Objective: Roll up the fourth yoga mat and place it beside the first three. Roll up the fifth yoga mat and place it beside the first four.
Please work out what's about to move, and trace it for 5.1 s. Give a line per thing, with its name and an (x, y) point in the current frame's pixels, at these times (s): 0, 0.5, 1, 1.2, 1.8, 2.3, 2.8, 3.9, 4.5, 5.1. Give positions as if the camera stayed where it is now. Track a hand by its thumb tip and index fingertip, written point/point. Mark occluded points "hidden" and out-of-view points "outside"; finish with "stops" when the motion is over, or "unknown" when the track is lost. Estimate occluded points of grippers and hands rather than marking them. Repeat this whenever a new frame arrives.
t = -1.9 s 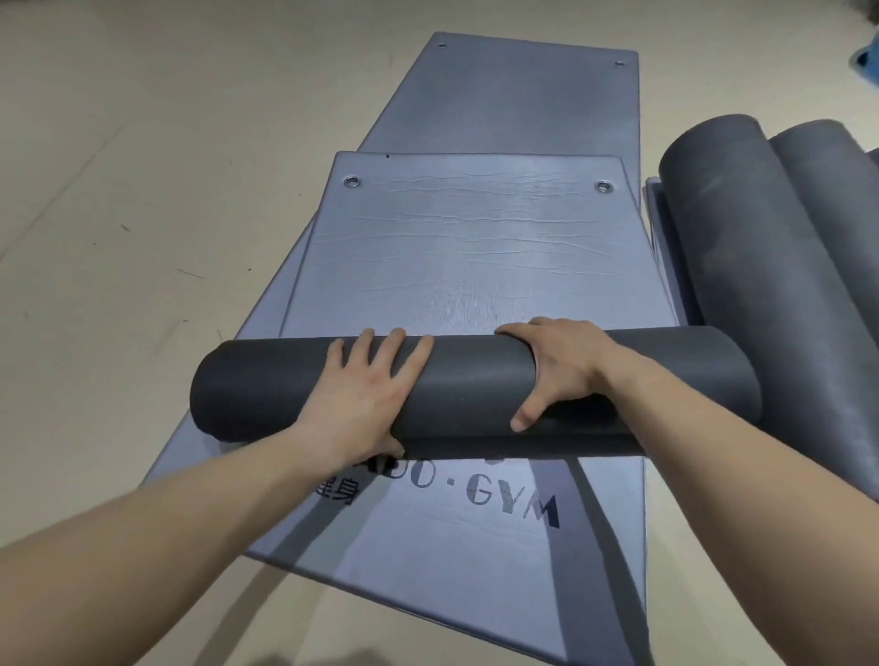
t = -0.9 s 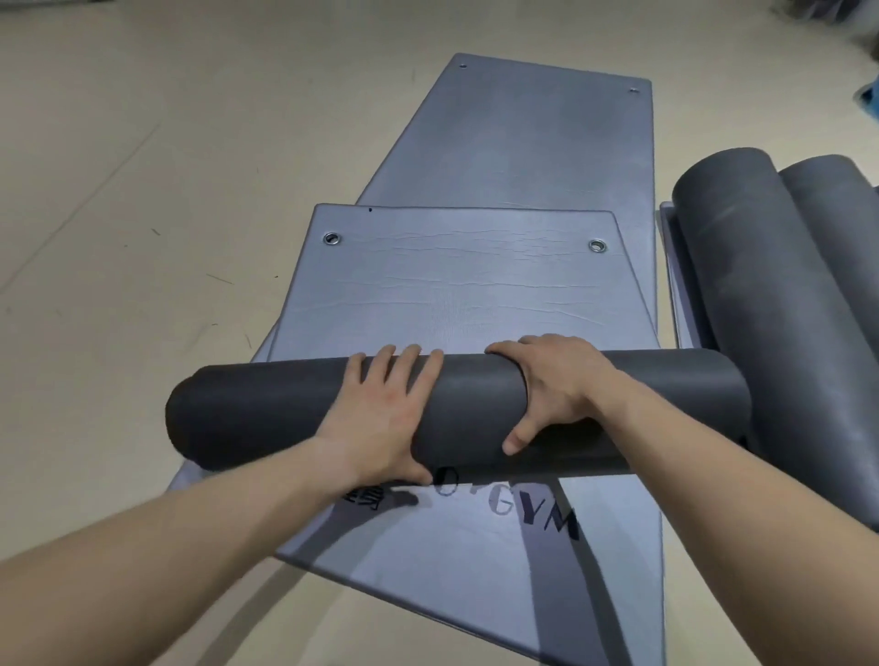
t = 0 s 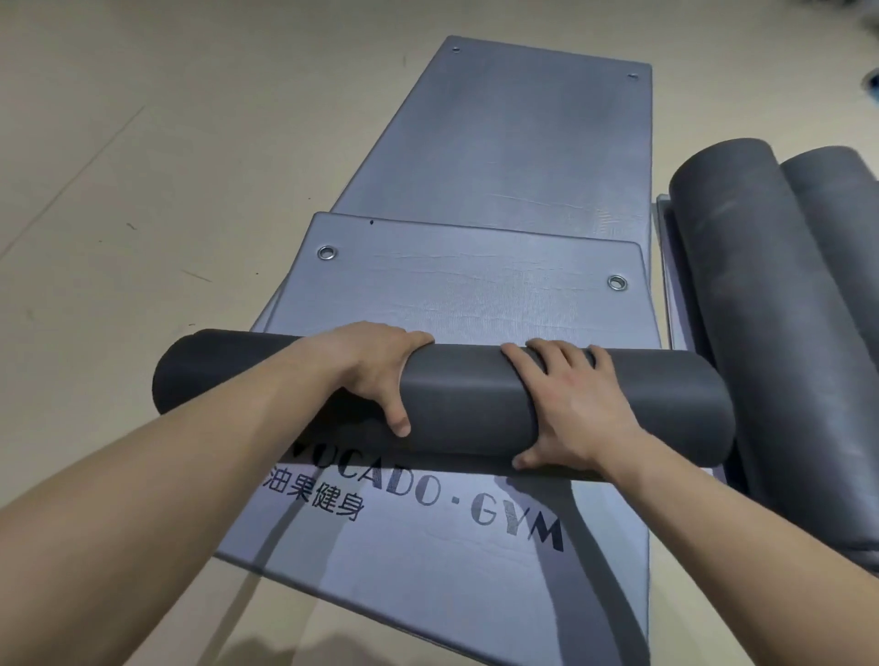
grey yoga mat with black underside: (453, 391) (462, 346) (459, 337) (453, 323) (458, 364) (475, 338) (488, 399) (737, 350) (762, 338) (762, 338)
left hand: (406, 435)/(427, 349) (441, 402)/(449, 282) (439, 381)/(433, 299) (436, 369)/(408, 277) (427, 384)/(415, 300) (444, 367)/(422, 316) (521, 382)/(471, 375) (741, 339)/(681, 316) (596, 426)/(574, 418) (355, 619)/(378, 511)
right hand: (512, 479)/(506, 346) (528, 417)/(524, 304) (527, 412)/(531, 297) (516, 373)/(517, 275) (513, 420)/(513, 299) (541, 366)/(509, 265) (522, 374)/(537, 352) (771, 332)/(813, 308) (635, 437)/(638, 408) (435, 641)/(483, 554)

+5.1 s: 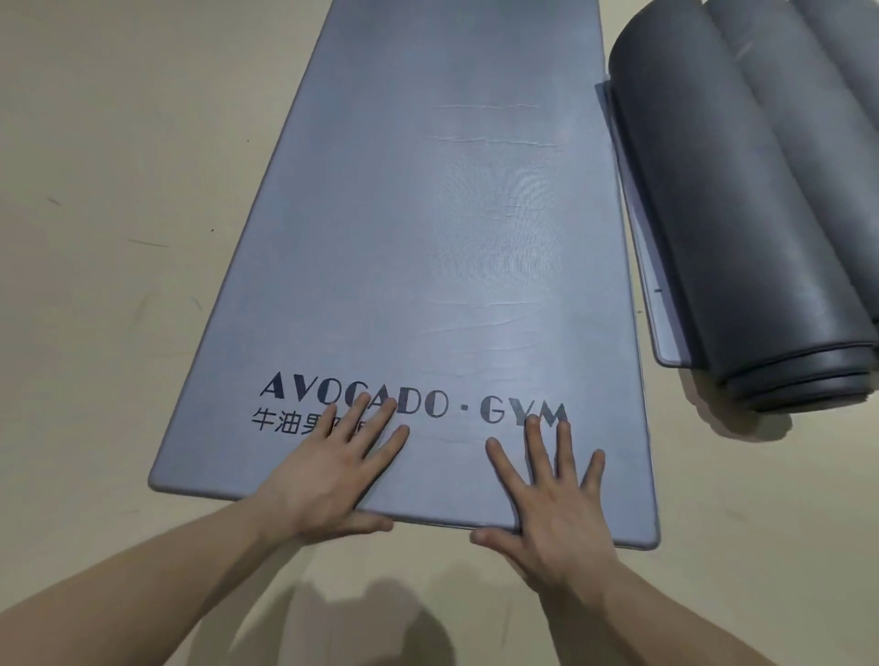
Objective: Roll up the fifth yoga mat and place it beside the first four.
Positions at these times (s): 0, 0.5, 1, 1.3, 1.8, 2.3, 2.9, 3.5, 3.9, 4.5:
grey yoga mat with black underside: (439, 220) (441, 201) (426, 206) (428, 185) (428, 203) (419, 252) (451, 303) (441, 315) (441, 305) (450, 308)
left hand: (389, 527)/(390, 435) (277, 499)/(325, 429) (294, 475)/(337, 418) (357, 436)/(308, 424) (354, 308)/(340, 292) (345, 387)/(342, 297) (403, 435)/(384, 409) (418, 396)/(390, 332) (398, 371)/(395, 297) (414, 374)/(402, 286)
right hand: (466, 529)/(496, 452) (562, 502)/(529, 468) (538, 455)/(499, 422) (505, 433)/(532, 412) (496, 385)/(514, 317) (464, 390)/(485, 317) (508, 414)/(528, 368) (467, 319)/(499, 323) (512, 366)/(488, 288) (524, 356)/(500, 290)

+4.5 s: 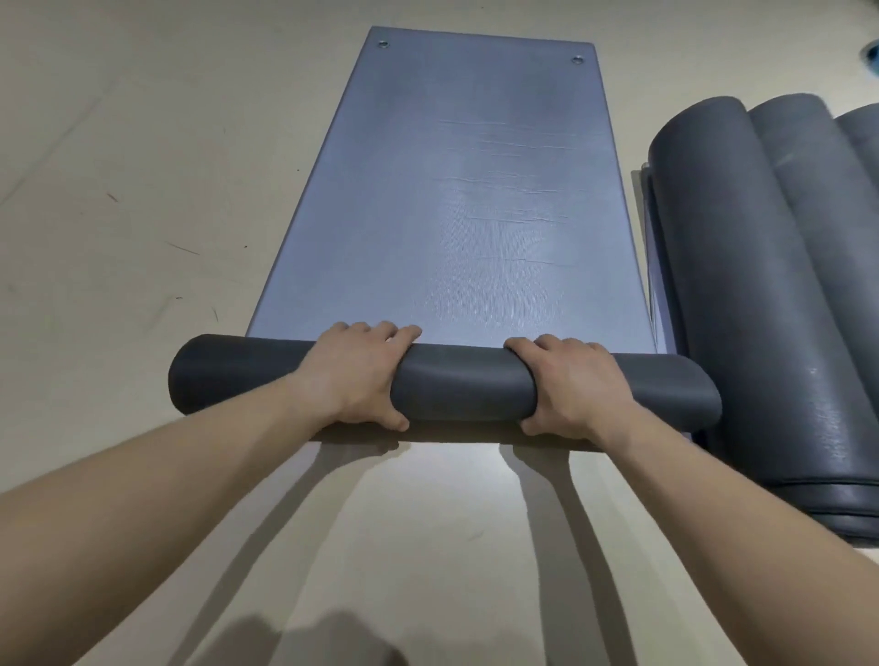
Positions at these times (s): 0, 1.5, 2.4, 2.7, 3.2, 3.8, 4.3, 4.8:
grey yoga mat with black underside: (456, 360) (456, 368) (461, 368) (454, 377) (451, 348) (436, 368) (437, 367) (433, 386)
left hand: (406, 423)/(411, 332) (375, 431)/(410, 345) (402, 422)/(415, 357) (407, 424)/(420, 368) (393, 405)/(421, 312) (377, 415)/(388, 347) (416, 418)/(415, 329) (388, 436)/(409, 340)
right hand: (520, 425)/(507, 353) (513, 445)/(502, 345) (521, 434)/(515, 357) (504, 462)/(500, 344) (513, 419)/(506, 323) (498, 429)/(483, 348) (494, 449)/(489, 337) (475, 486)/(482, 348)

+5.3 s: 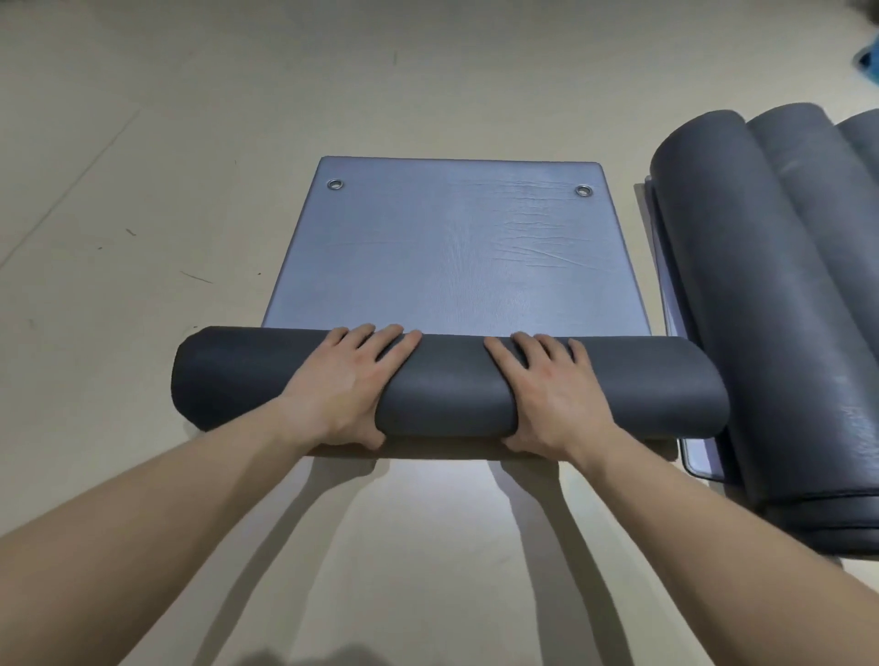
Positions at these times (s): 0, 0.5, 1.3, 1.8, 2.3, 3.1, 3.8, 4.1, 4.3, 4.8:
grey yoga mat with black underside: (450, 375) (456, 371) (444, 380) (456, 397) (450, 348) (438, 347) (439, 420) (448, 427) (423, 430) (416, 438)
left hand: (393, 441)/(412, 329) (399, 415)/(398, 324) (403, 442)/(404, 321) (393, 455)/(399, 365) (398, 418)/(402, 301) (398, 394)/(411, 282) (390, 478)/(418, 365) (400, 483)/(414, 357) (348, 439)/(304, 354) (219, 391)/(118, 396)
right hand: (501, 442)/(490, 337) (515, 444)/(508, 336) (499, 467)/(485, 333) (507, 484)/(496, 351) (501, 402)/(476, 300) (496, 435)/(488, 298) (498, 474)/(477, 364) (482, 490)/(471, 366) (427, 498)/(427, 366) (505, 406)/(544, 372)

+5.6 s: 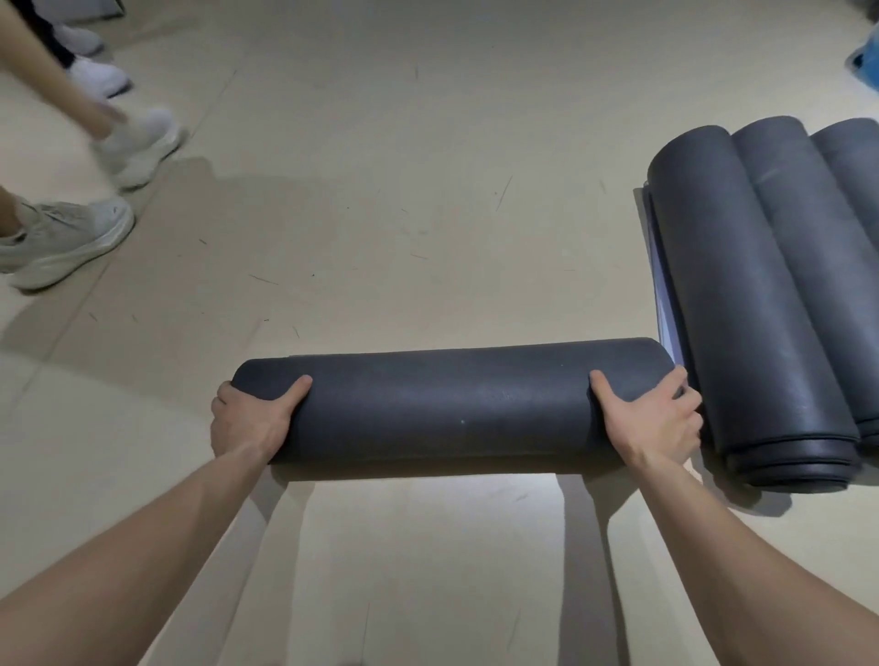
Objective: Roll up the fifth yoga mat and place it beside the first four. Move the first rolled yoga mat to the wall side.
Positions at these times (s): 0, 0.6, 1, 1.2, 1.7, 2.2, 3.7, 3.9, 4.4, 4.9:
grey yoga mat with black underside: (460, 405) (458, 387) (464, 400) (474, 422) (509, 434) (546, 419) hidden hidden hidden hidden
left hand: (304, 376)/(231, 392) (411, 357)/(391, 334) (440, 363)/(395, 374) (470, 392)/(422, 442) (513, 407)/(474, 440) (584, 387)/(514, 400) unknown
right hand: (595, 369)/(678, 366) (487, 423)/(503, 337) (511, 420)/(533, 328) (550, 383)/(575, 342) (524, 428)/(539, 404) (581, 398)/(595, 382) unknown

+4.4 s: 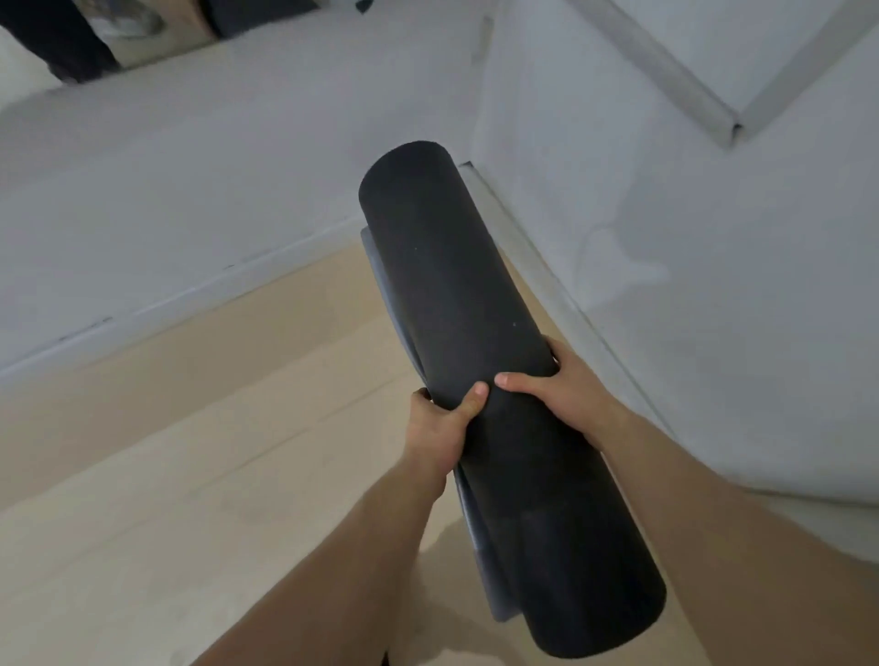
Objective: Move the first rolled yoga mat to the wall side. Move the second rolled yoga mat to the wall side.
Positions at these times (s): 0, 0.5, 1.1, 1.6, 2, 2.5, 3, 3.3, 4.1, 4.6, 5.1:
grey yoga mat with black underside: (497, 391) (522, 319) (519, 297) (519, 297) hidden hidden hidden hidden hidden hidden hidden
left hand: (485, 385)/(448, 392) (529, 331)/(507, 338) (325, 439)/(308, 434) unknown
right hand: (492, 381)/(516, 345) (528, 321)/(562, 282) (416, 406)/(424, 353) unknown

